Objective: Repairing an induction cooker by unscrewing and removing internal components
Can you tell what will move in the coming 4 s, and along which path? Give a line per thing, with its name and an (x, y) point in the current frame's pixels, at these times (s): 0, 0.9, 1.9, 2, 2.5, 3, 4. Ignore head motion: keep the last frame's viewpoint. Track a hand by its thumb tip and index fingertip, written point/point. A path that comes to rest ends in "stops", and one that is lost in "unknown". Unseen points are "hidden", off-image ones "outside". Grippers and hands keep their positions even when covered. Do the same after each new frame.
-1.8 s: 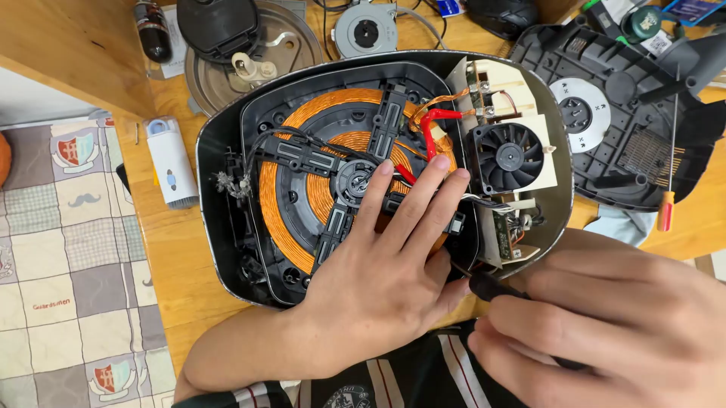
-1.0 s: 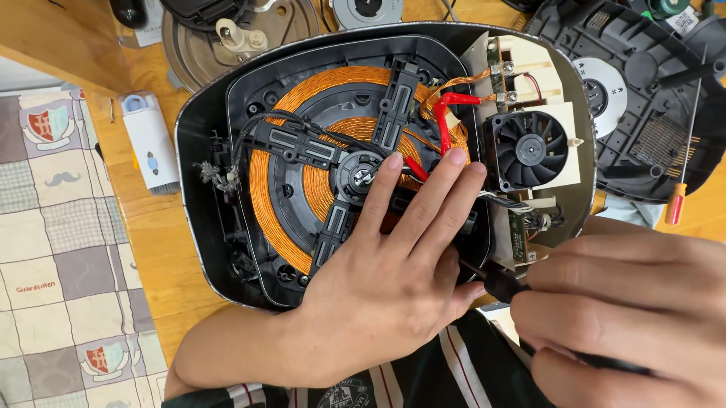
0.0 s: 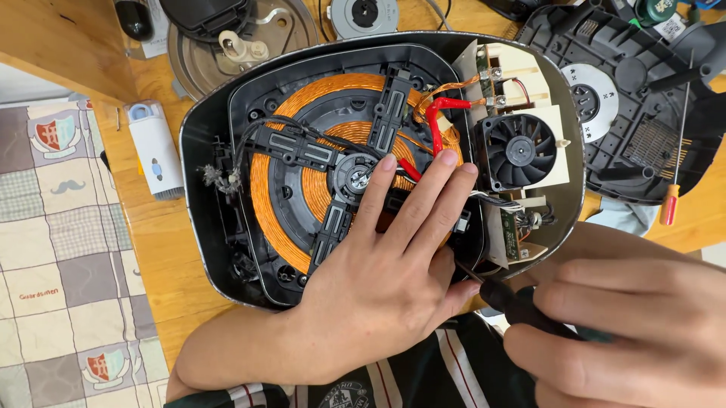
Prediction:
black-handled screwdriver: (524, 313) (534, 317) (530, 320) (529, 320) (529, 323) (531, 328) (530, 329)
left hand: (486, 280)/(432, 252) (498, 293)/(440, 245) (501, 304)/(460, 232) (503, 299)/(469, 225) (501, 298)/(448, 248) (501, 295)/(441, 252) (498, 292)/(471, 222)
right hand: (525, 356)/(517, 338) (541, 336)/(526, 330) (519, 361)/(549, 364) (489, 341)/(545, 349) (496, 352)/(544, 360) (523, 361)/(505, 339) (523, 367)/(507, 336)

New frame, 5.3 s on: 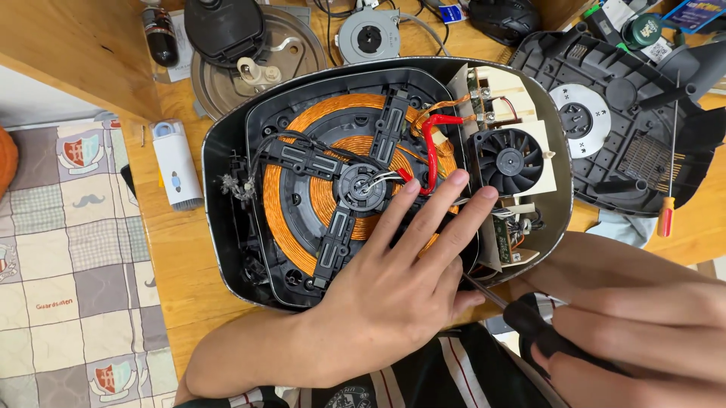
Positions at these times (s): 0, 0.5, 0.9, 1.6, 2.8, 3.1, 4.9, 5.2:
opened induction cooker with copper coil: (386, 184) (387, 183) (387, 183) (387, 183) (387, 183) (387, 183) (406, 208) (389, 212)
black-handled screwdriver: (544, 334) (559, 333) (586, 309) (605, 292) (641, 252) (626, 64) (593, 350) (526, 336)
left hand: (492, 285)/(443, 262) (452, 262)/(437, 273) (461, 258)/(432, 266) (391, 230)/(405, 225) (442, 267)/(432, 241) (290, 164)/(286, 136) (245, 239)/(281, 167) (324, 231)/(347, 208)
right hand: (530, 349)/(566, 353) (555, 345)/(609, 362) unknown

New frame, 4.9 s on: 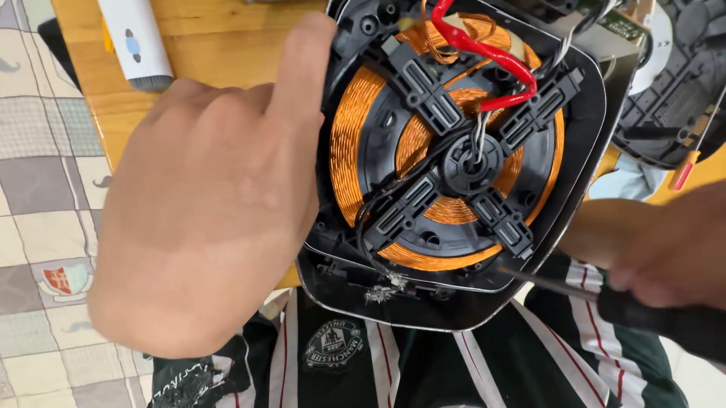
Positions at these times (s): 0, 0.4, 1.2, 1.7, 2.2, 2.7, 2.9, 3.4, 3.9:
opened induction cooker with copper coil: (476, 130) (471, 132) (439, 116) (433, 115) (446, 115) stops
black-handled screwdriver: (630, 309) (616, 305) (535, 310) (520, 304) (548, 337) (544, 347) (515, 358) (508, 350) (542, 372)
left hand: (244, 145)/(305, 40) (367, 147)/(409, 117) (488, 177)/(453, 209) (475, 170)/(438, 207) (481, 207)/(465, 197) (479, 225)/(475, 199) (482, 215)/(464, 206) (476, 210)/(469, 203) (481, 227)/(470, 204)
right hand: outside/(661, 299) (721, 371)/(665, 333) (576, 368)/(571, 334) (564, 364)/(558, 344) (617, 399)/(611, 387) (633, 403)/(617, 406) (612, 401)/(579, 404) (583, 403)/(550, 396) (607, 406)/(510, 363)

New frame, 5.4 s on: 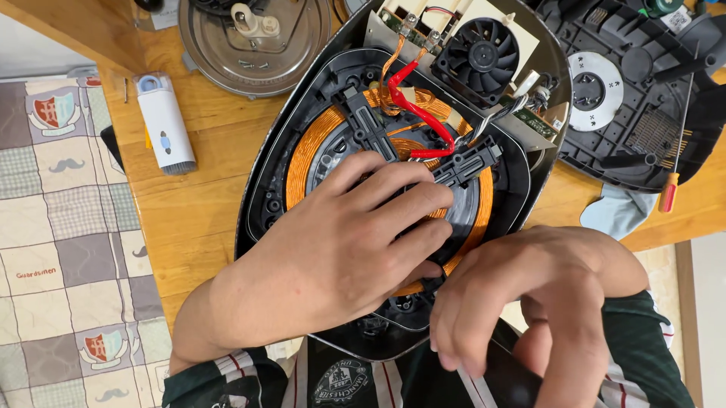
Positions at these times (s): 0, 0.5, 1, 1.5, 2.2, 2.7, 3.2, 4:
right hand: (541, 359)/(471, 366) (525, 361)/(475, 354) (526, 362)/(460, 350) (546, 341)/outside (549, 352)/outside (538, 358)/(546, 401) (546, 344)/outside (543, 343)/outside

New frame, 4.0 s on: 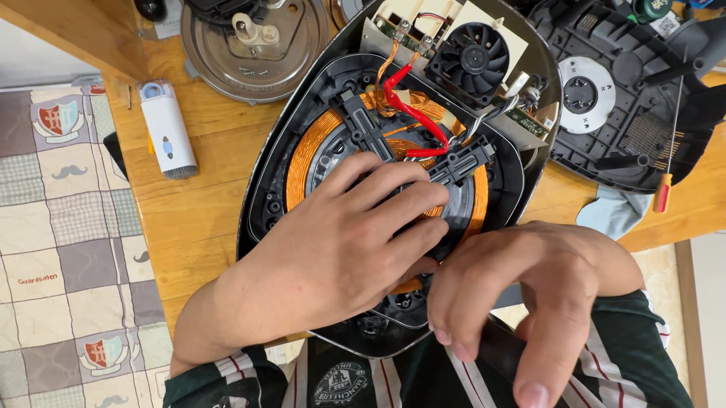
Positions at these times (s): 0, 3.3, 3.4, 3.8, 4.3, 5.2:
black-handled screwdriver: (485, 346) (480, 360) (479, 359) (480, 350) (463, 352) (471, 360)
right hand: (534, 332)/(534, 402) (523, 356)/(513, 403) (516, 363)/(511, 404) (531, 406)/(522, 405) (461, 407)/outside (522, 390)/outside

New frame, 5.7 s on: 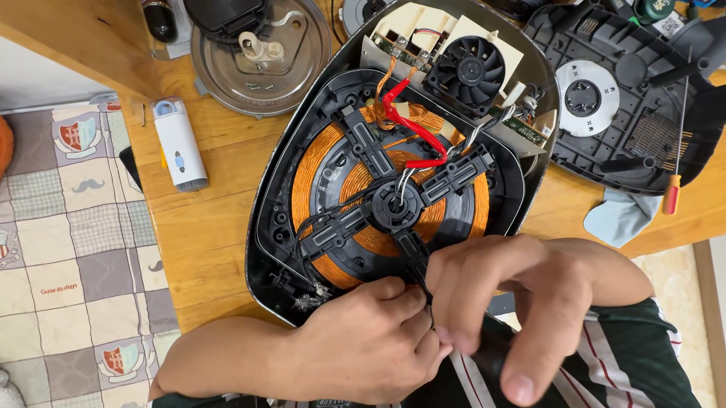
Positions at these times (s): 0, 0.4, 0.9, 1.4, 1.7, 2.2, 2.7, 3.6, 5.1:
black-handled screwdriver: (480, 346) (479, 344) (478, 349) (479, 357) (476, 357) (474, 366) (470, 361) (490, 360) (491, 350)
left hand: (447, 347)/(413, 345) (439, 344)/(423, 339) (438, 342)/(416, 344) (441, 342)/(425, 338) (431, 342)/(411, 349) (429, 339)/(421, 346) (433, 341)/(425, 343) (434, 341)/(432, 335) (436, 347)/(422, 343)
right hand: (532, 388)/(516, 395) (538, 390)/(520, 395) (528, 397)/(520, 397) (525, 377)/(523, 399) (526, 371)/(512, 397) (520, 372)/(509, 398) (518, 388)/(505, 396) (543, 397)/(537, 400) (531, 392)/(530, 383)

